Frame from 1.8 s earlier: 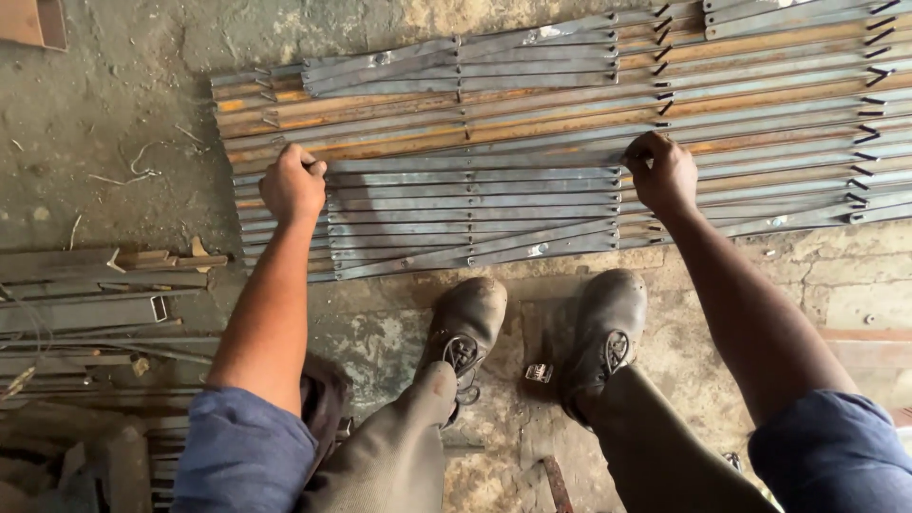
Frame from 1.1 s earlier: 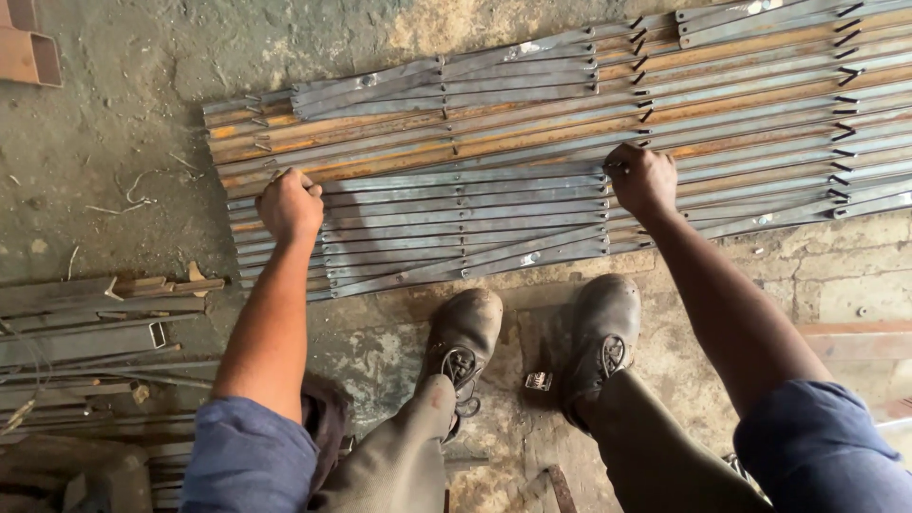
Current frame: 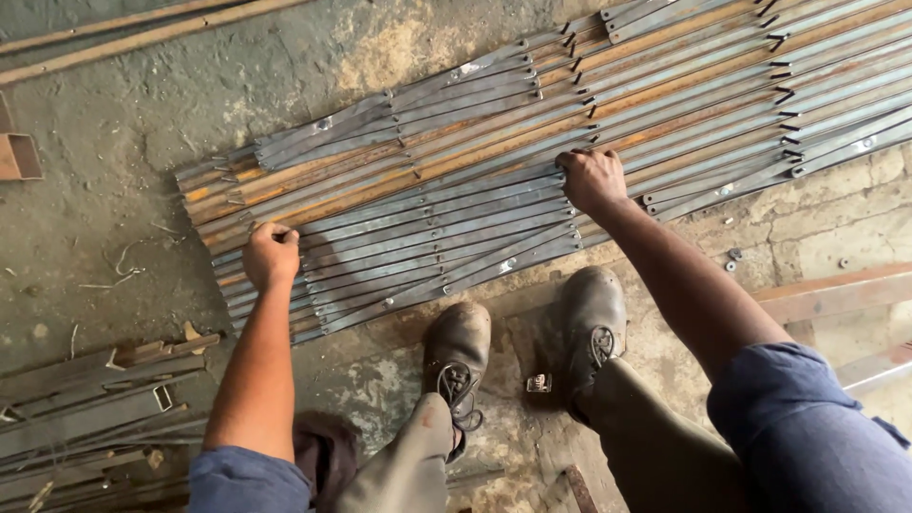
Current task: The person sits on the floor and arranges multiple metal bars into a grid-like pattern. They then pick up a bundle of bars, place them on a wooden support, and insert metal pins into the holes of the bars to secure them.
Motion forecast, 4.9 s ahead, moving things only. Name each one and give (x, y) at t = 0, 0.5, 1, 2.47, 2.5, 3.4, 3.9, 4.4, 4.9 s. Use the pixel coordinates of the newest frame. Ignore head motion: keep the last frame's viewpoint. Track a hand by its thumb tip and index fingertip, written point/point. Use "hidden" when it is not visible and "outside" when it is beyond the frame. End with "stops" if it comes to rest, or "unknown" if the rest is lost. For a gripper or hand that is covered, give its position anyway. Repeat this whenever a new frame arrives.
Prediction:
flat steel bar: (426, 200) (461, 223) stops
bundle of flat steel bars: hidden hidden outside outside outside (862, 460) (832, 452) (820, 433) (839, 447)
left hand: (295, 233)/(287, 234) (303, 214)/(283, 211) unknown
right hand: (574, 176)/(558, 166) (662, 265)/(690, 237) outside/(779, 491) outside outside (776, 336)/(806, 321) (775, 423)/(833, 427) (803, 399)/(844, 411) (760, 410)/(816, 417)

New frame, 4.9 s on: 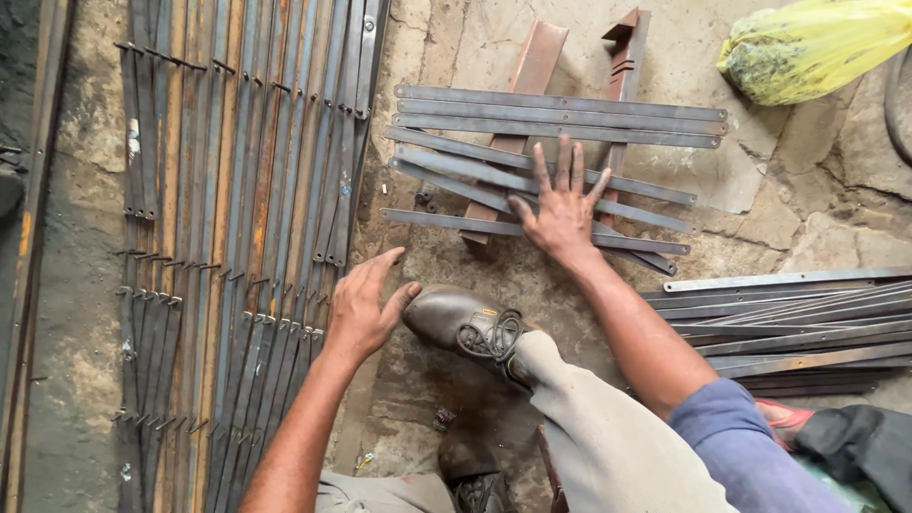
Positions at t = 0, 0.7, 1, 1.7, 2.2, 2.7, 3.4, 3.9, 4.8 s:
bundle of flat steel bars: (549, 168) (545, 150) (540, 145) (537, 143) (544, 149) (553, 149) (578, 127) (553, 114) (599, 114)
yellow plastic bag of pins: (805, 50) (805, 50) (805, 50) (805, 50) (805, 50) (805, 50) (805, 50) (805, 50) (779, 45)
left hand: (416, 286)/(398, 248) (414, 283)/(394, 249) (419, 287)/(396, 248) (546, 262)/(559, 208) (537, 229)/(554, 197) (514, 234)/(558, 210) (435, 131)/(390, 69) (340, 75)/(338, 36) (524, 206)/(493, 143)
right hand: (508, 204)/(536, 147) (516, 136)/(551, 88) (509, 137)/(534, 84) (520, 125)/(526, 82) (520, 138)/(519, 98) (518, 136)/(518, 97) (718, 131)/(696, 99) (702, 122)/(698, 90) (818, 40)/(868, 39)

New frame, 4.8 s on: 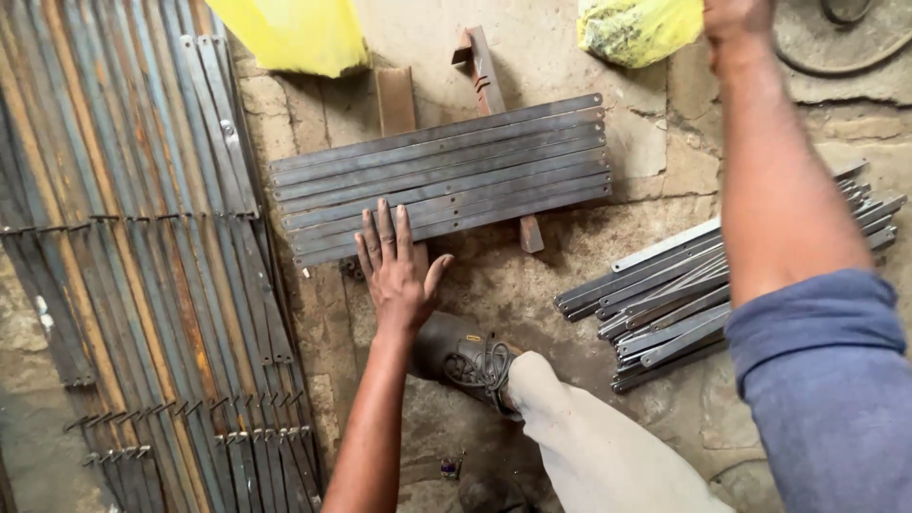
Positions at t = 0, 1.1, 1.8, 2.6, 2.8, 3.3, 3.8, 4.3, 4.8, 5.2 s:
bundle of flat steel bars: (446, 177) (389, 239) stops
yellow plastic bag of pins: (644, 26) (633, 81) (619, 96) (611, 137) (564, 182) stops
handful of metal pins: hidden hidden hidden (670, 148) (645, 130) (417, 251) (428, 243) stops
left hand: (448, 252)/(396, 204) (380, 350)/(320, 310) (380, 348)/(325, 308) (372, 353)/(322, 308) (375, 340)/(322, 302) (419, 250)/(401, 217) (409, 243)/(400, 234) (260, 214)/(261, 208) (239, 203)/(239, 196) (276, 190)/(277, 183)
right hand: outside (664, 98)/(652, 89) (613, 98)/(615, 78) (701, 93)/(707, 77) (636, 128)/(659, 103) (464, 198)/(457, 188) (515, 176)/(515, 163) (609, 122)/(615, 112) (597, 119)/(608, 114) (627, 168)/(626, 150)

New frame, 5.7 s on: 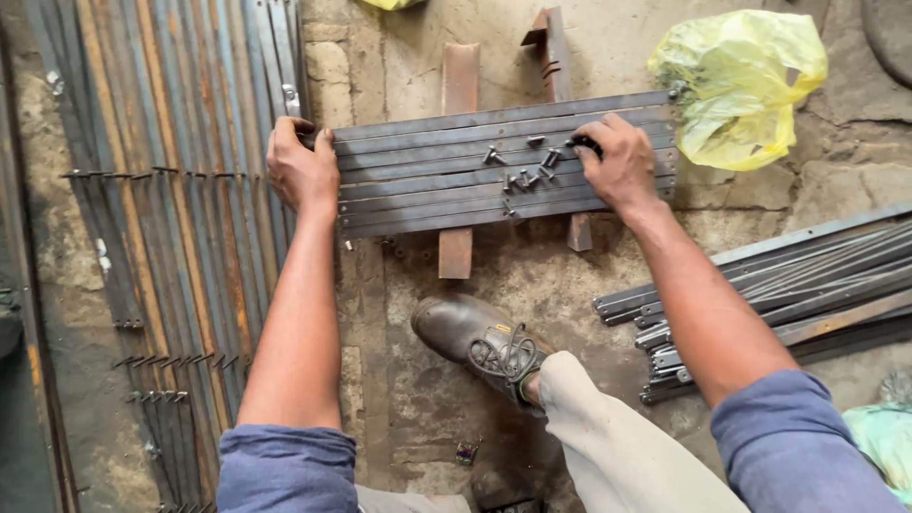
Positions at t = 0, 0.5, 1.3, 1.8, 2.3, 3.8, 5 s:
left hand: (330, 132)/(311, 130) (484, 181)/(483, 153) (472, 168)/(474, 158) (337, 159)/(328, 156) (319, 152)/(308, 149) (406, 164)/(382, 155) (419, 169)/(391, 161)
right hand: (579, 149)/(579, 138) (678, 114)/(678, 110) (558, 153)/(559, 134) (544, 165)/(541, 151) (608, 136)/(612, 130) (644, 112)/(652, 112) (665, 96)/(667, 102)

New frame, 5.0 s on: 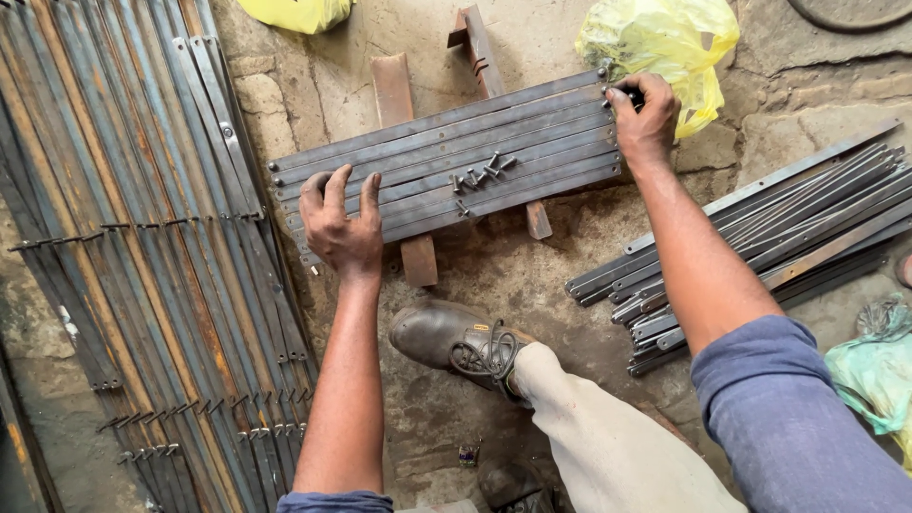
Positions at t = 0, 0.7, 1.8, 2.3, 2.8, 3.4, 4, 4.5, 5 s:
left hand: (376, 176)/(347, 171) (386, 180)/(357, 174) (497, 185)/(496, 147) (481, 180)/(483, 176) (350, 199)/(347, 192) (315, 255)/(312, 248) (292, 242)/(288, 235) (313, 194)/(311, 186) (314, 188)/(308, 185)
right hand: (615, 85)/(617, 91) (629, 97)/(628, 86) (523, 154)/(510, 144) (600, 135)/(603, 121) (597, 133)/(605, 123) (613, 133)/(618, 125) (624, 158)/(624, 156) (652, 189)/(656, 189) (537, 205)/(538, 190)

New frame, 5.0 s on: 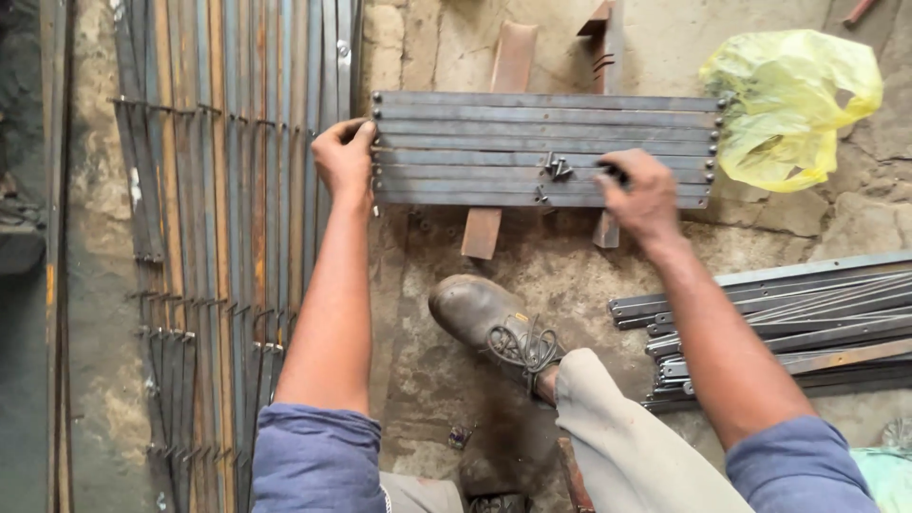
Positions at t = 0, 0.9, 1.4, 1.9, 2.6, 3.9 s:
handful of metal pins: (556, 168) (603, 154) (608, 174) (608, 174) (608, 174) (591, 191)
left hand: (370, 125)/(363, 121) (520, 182)/(514, 176) (432, 173)/(427, 163) (346, 187)/(341, 179) (354, 165)/(350, 157) (552, 200)/(554, 192)
right hand: (600, 174)/(604, 158) (596, 148)/(598, 138) (696, 152)/(692, 146) (698, 176)/(710, 171) (661, 190)/(668, 184) (582, 188)/(584, 177)

